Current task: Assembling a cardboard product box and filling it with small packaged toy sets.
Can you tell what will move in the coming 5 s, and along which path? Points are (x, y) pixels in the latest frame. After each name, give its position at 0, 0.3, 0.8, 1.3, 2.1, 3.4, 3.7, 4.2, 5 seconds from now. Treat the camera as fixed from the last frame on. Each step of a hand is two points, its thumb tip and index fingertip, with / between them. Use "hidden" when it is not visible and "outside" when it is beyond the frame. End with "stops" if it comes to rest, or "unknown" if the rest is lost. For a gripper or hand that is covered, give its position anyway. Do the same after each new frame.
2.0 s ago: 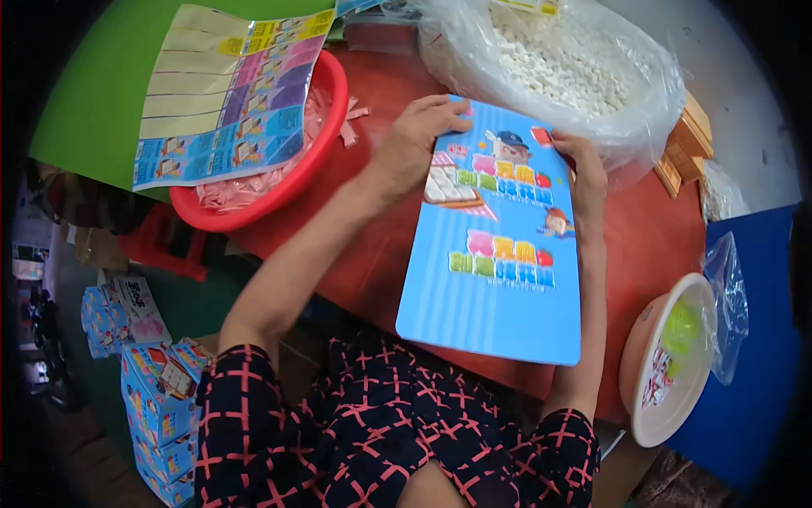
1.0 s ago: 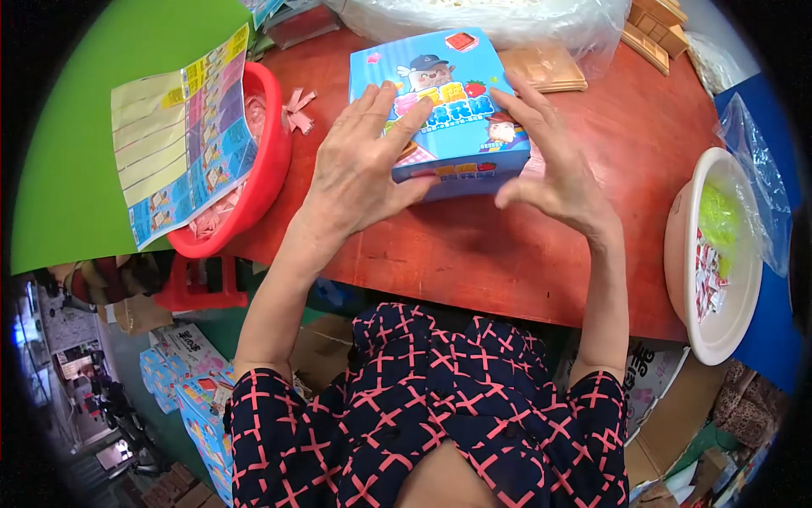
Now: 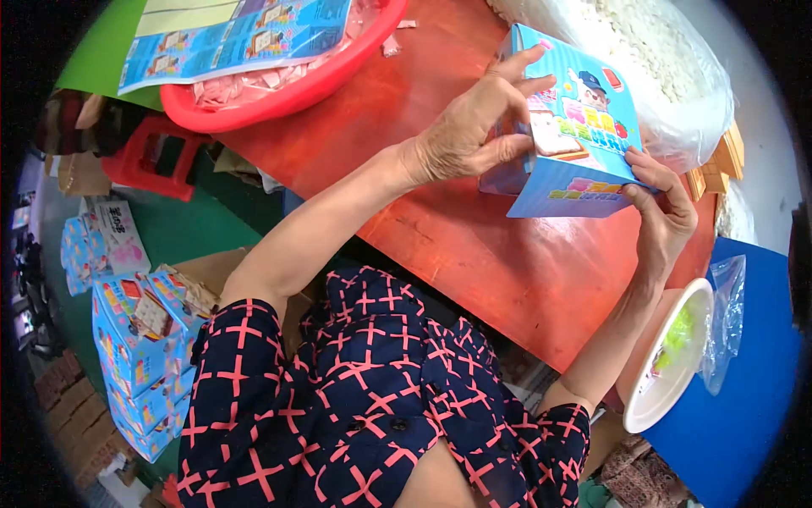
blue printed cardboard product box: (566, 127) (570, 132) (565, 144) (568, 133) (596, 144) (563, 124) (577, 133) stops
left hand: (518, 120)/(526, 107) (531, 155)/(531, 128) (508, 143)/(529, 94) (486, 137)/(490, 61) (542, 145)/(536, 79) (553, 110)/(535, 68) (572, 132)/(554, 61) (558, 131)/(545, 51) (530, 129)/(537, 33)
right hand: (619, 190)/(628, 171) (595, 205)/(640, 170) (624, 172)/(662, 120) (624, 112)/(666, 80) (628, 155)/(699, 143) (588, 178)/(606, 167) (592, 179)/(614, 166) (593, 177)/(611, 166) (585, 178)/(633, 167)

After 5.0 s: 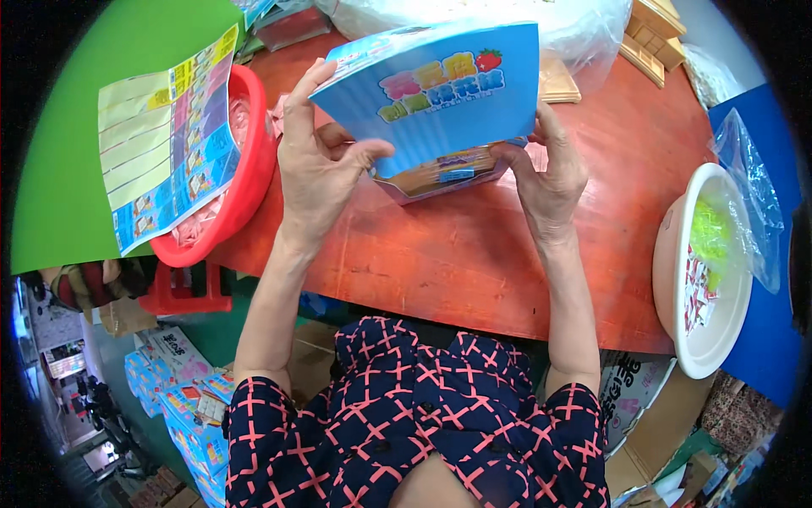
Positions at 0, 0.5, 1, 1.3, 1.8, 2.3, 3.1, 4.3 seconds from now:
blue printed cardboard product box: (438, 108) (433, 106) (438, 102) (433, 97) (440, 92) (435, 90) (421, 92) (421, 98)
left hand: (389, 142)/(329, 65) (385, 141)/(327, 60) (387, 141)/(331, 61) (388, 140)/(334, 59) (397, 153)/(337, 49) (397, 165)/(334, 54) (411, 173)/(323, 76) (405, 176)/(360, 132)
right hand: (498, 142)/(528, 98) (498, 145)/(521, 102) (504, 145)/(545, 83) (510, 109)/(539, 26) (506, 112)/(514, 27) (523, 99)/(506, 28) (512, 95)/(477, 41) (502, 123)/(474, 89)

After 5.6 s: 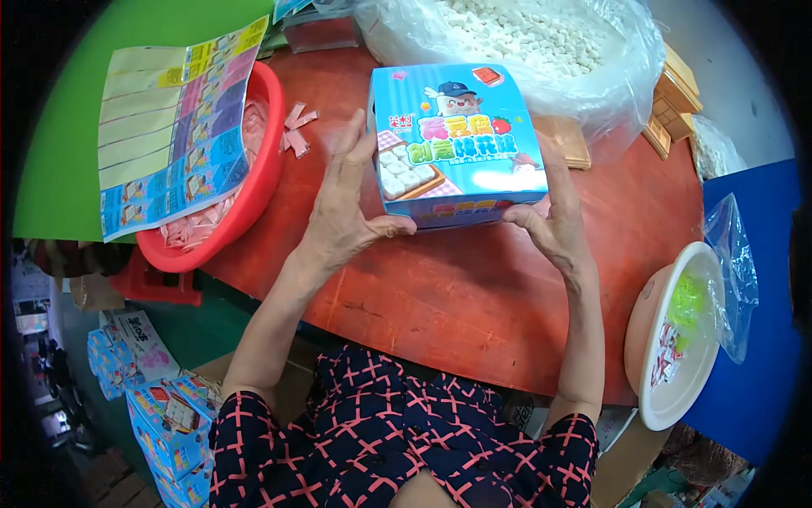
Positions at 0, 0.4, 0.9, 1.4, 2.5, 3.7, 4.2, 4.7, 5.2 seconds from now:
blue printed cardboard product box: (457, 142) (454, 144) (457, 172) (466, 167) (463, 161) (464, 172) (458, 171) stops
left hand: (416, 231)/(376, 124) (392, 234)/(379, 135) (405, 265)/(389, 184) (412, 259)/(409, 190) (408, 256)/(417, 175) (398, 261)/(398, 235) (399, 249)/(408, 204) (388, 259)/(405, 211) (411, 259)/(434, 212)
right hand: (499, 216)/(535, 131) (503, 231)/(521, 137) (500, 281)/(517, 206) (510, 267)/(546, 185) (510, 249)/(529, 197) (508, 247)/(531, 205) (497, 242)/(515, 195) (498, 252)/(522, 182) (513, 250)/(524, 178)

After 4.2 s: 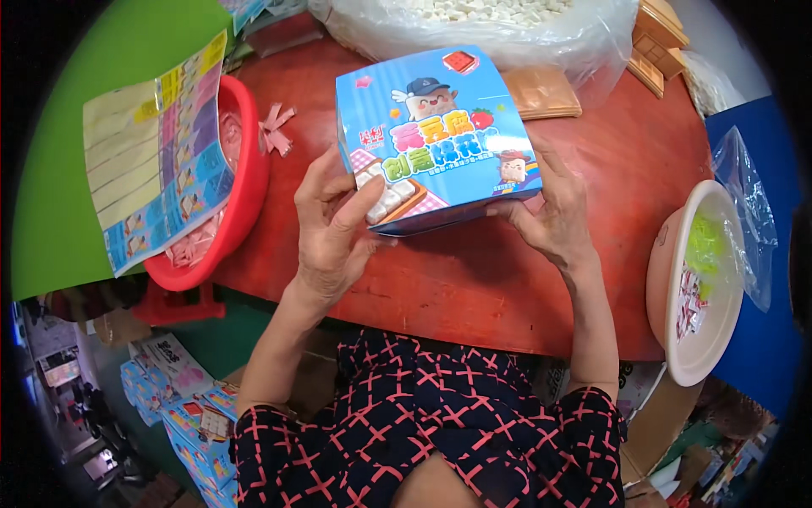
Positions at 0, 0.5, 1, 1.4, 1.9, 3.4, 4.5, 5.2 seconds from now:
blue printed cardboard product box: (436, 140) (431, 144) (432, 141) (421, 142) (423, 138) (427, 171) (432, 161) (420, 159)
left hand: (392, 229)/(385, 183) (383, 241)/(384, 190) (403, 238)/(416, 186) (397, 228)/(412, 186) (341, 128)/(334, 107) (361, 175)/(332, 125) (235, 170)/(259, 121) (360, 186)/(350, 137)
right hand: (492, 206)/(502, 155) (496, 217)/(505, 139) (511, 213)/(507, 135) (485, 196)/(474, 105) (447, 199)/(442, 101) (484, 160)/(486, 104) (551, 117)/(513, 50) (538, 95)/(502, 80)

